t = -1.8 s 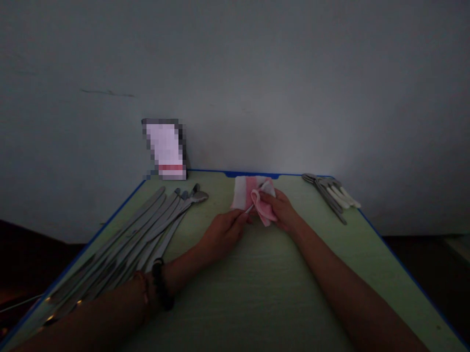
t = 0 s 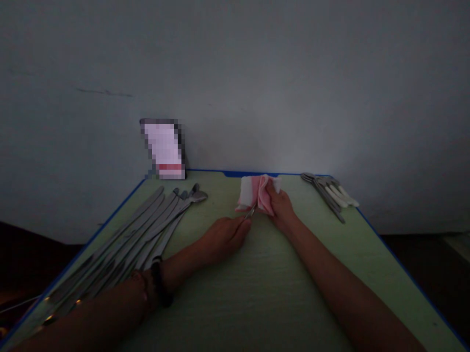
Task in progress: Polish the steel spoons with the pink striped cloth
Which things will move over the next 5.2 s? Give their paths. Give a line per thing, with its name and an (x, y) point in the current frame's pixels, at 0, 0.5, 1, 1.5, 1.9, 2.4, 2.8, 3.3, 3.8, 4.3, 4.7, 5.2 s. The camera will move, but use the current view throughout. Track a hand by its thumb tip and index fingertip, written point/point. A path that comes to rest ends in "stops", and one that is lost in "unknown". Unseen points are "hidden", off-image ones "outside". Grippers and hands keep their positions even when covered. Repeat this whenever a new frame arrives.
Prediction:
pink and white striped cloth: (259, 194) (254, 196) (261, 192) (259, 194) (261, 194) (262, 193) (259, 195) (256, 193) (259, 196) (260, 197) (259, 195) (255, 203)
steel spoon: (254, 207) (252, 207) (256, 210) (256, 206) (256, 202) (257, 201) (257, 200) (255, 197) (256, 196) (252, 192) (256, 199) (251, 197)
left hand: (251, 223)/(244, 239) (250, 223)/(244, 236) (253, 230)/(244, 248) (251, 225)/(246, 239) (248, 216)/(246, 231) (249, 220)/(252, 230) (246, 218)/(250, 228) (244, 208)/(241, 226) (242, 205)/(241, 222) (239, 203)/(243, 217) (250, 218)/(249, 233) (249, 216)/(245, 236)
right hand: (267, 181)/(260, 189) (263, 185)/(258, 192) (268, 183)/(265, 185) (266, 183)/(263, 190) (267, 183)/(263, 190) (269, 183)/(263, 184) (266, 183)/(260, 188) (268, 184)/(263, 184) (264, 185)/(260, 184) (265, 184)/(261, 183) (266, 184)/(265, 184) (255, 193)/(255, 195)

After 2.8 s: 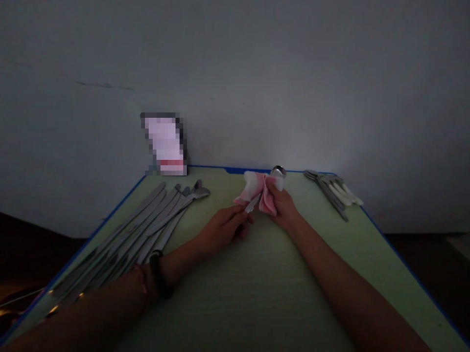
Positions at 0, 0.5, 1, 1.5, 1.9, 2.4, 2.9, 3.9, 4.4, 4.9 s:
steel spoon: (259, 197) (257, 193) (258, 192) (254, 188) (258, 195) (253, 194) (259, 198) (258, 197) (255, 194) (256, 193)
left hand: (247, 214)/(252, 224) (245, 204)/(242, 222) (243, 202)/(243, 219) (240, 199)/(244, 213) (252, 215)/(250, 229) (250, 213)/(246, 232) (252, 219)/(248, 233) (249, 213)/(248, 227) (245, 207)/(246, 222) (247, 208)/(246, 223)
right hand: (268, 179)/(262, 184) (270, 181)/(265, 181) (266, 181)/(262, 180) (267, 180)/(263, 180) (268, 181)/(267, 180) (257, 190)/(256, 191) (269, 180)/(267, 182) (270, 180)/(268, 182) (266, 183)/(263, 185) (261, 186)/(260, 189)

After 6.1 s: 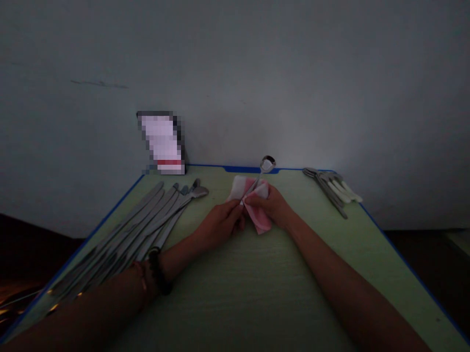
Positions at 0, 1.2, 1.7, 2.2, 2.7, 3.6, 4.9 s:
pink and white striped cloth: (253, 201) (254, 196) stops
steel spoon: (251, 191) (248, 198) (247, 200) (247, 200) (249, 203) (248, 209) (249, 208)
left hand: (244, 206)/(243, 224) (247, 213)/(242, 229) (247, 211)/(240, 228) (248, 214)/(244, 226) (247, 219)/(237, 234) stops
right hand: (248, 201)/(251, 194) (259, 182)/(259, 188) (261, 188)/(261, 186) (257, 185)/(256, 186) (264, 180)/(263, 178) (258, 187)/(256, 182) (261, 185)/(261, 177)

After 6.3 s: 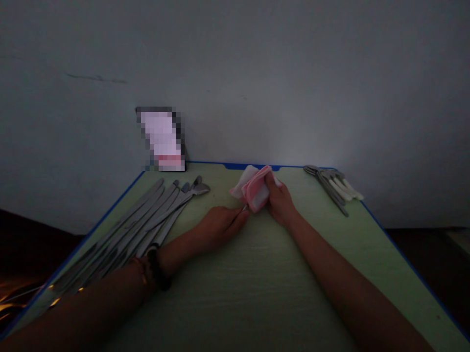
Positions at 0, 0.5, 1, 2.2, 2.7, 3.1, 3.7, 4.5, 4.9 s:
right hand: (268, 175)/(260, 181) (260, 182)/(259, 181) (263, 178)/(259, 181) (258, 183)/(256, 177) (259, 181)/(255, 178) (258, 188)/(255, 179) (260, 180)/(256, 180) (265, 176)/(258, 179) (259, 181)/(256, 184)

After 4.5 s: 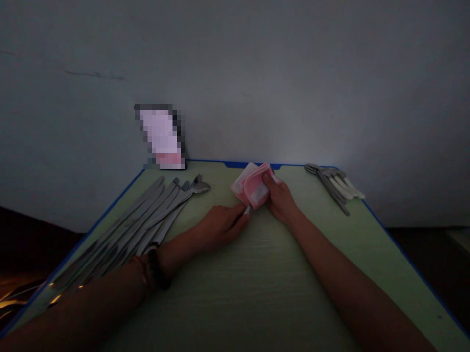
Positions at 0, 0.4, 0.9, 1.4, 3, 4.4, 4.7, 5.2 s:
pink and white striped cloth: (254, 186) (252, 189) (252, 187) (254, 198) (259, 216) stops
steel spoon: (250, 206) (250, 201) (251, 189) (252, 185) (312, 183) stops
left hand: (249, 219)/(243, 225) (249, 215)/(245, 221) (243, 200)/(238, 217) (244, 198)/(241, 212) (245, 208)/(244, 207) (242, 208)/(242, 206) (232, 202)/(236, 199) (189, 194)/(184, 195)
right hand: (265, 174)/(259, 177) (259, 179)/(257, 183) (261, 178)/(256, 182) (261, 177)/(252, 175) (313, 184)/(313, 184) (261, 184)/(263, 185) (258, 190)/(260, 191) (253, 194)/(257, 197)

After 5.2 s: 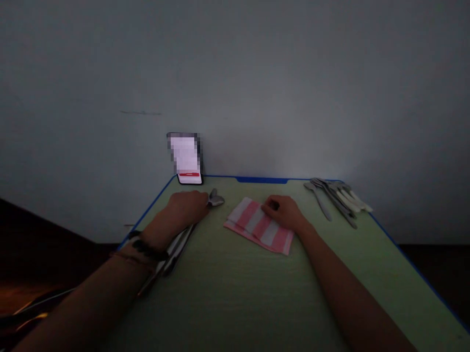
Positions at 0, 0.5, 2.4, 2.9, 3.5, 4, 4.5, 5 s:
pink and white striped cloth: (259, 226) (272, 205) hidden (268, 204) (273, 197) stops
steel spoon: (198, 212) (206, 194) (259, 210) (258, 214) (269, 213) (273, 214) (271, 213) (273, 216)
left hand: (208, 207)/(203, 208) (218, 193)/(216, 189) (259, 215)/(261, 225) (261, 219)/(264, 225) (267, 229)/(269, 223) (272, 238)/(269, 237) (269, 231)/(262, 242) (270, 239)/(262, 244)
right hand: (264, 207)/(267, 210) (283, 187)/(281, 193) unknown

